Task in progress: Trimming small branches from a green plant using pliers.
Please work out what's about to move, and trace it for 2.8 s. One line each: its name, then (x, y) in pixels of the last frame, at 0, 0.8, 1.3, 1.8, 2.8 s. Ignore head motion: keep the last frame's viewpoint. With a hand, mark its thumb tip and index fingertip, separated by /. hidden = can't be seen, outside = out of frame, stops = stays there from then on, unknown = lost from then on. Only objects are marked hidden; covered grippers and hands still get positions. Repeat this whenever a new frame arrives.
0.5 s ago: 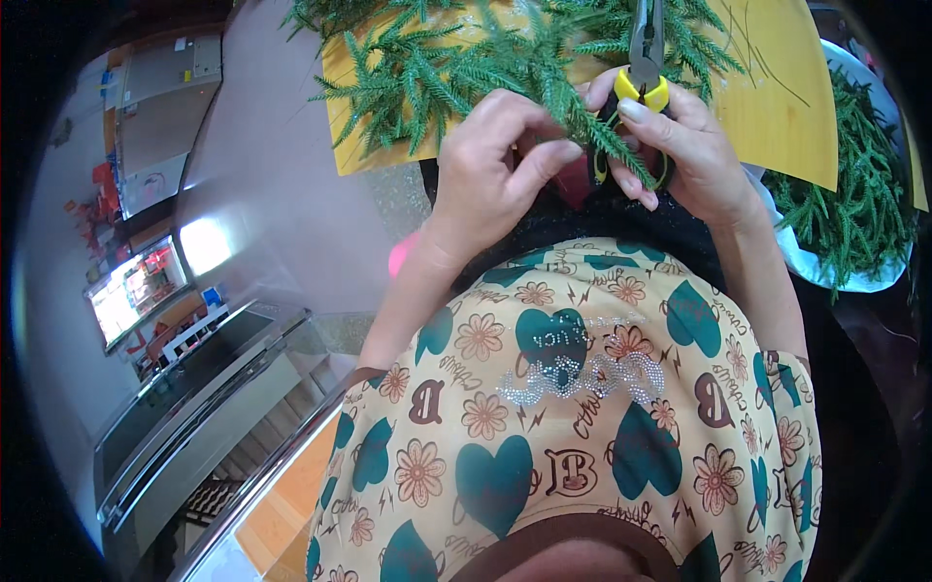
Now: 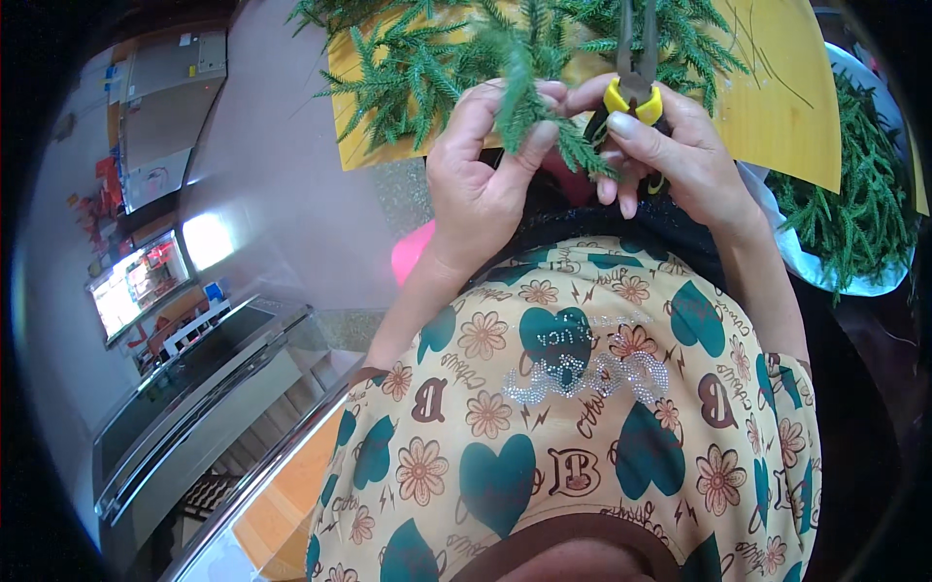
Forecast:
yellow-handled pliers: (635, 84) (607, 119) (615, 98) (604, 98) (587, 114)
green plant sprig: (532, 95) (498, 86) (507, 90) (538, 95) (548, 90)
left hand: (559, 130)/(543, 105) (488, 121)/(494, 96) (510, 136)/(505, 96) (546, 147)/(531, 120) (560, 147)/(560, 125)
right hand: (613, 118)/(573, 102) (607, 128)/(596, 76) (628, 122)/(620, 62) (630, 122)/(620, 60) (614, 126)/(614, 82)

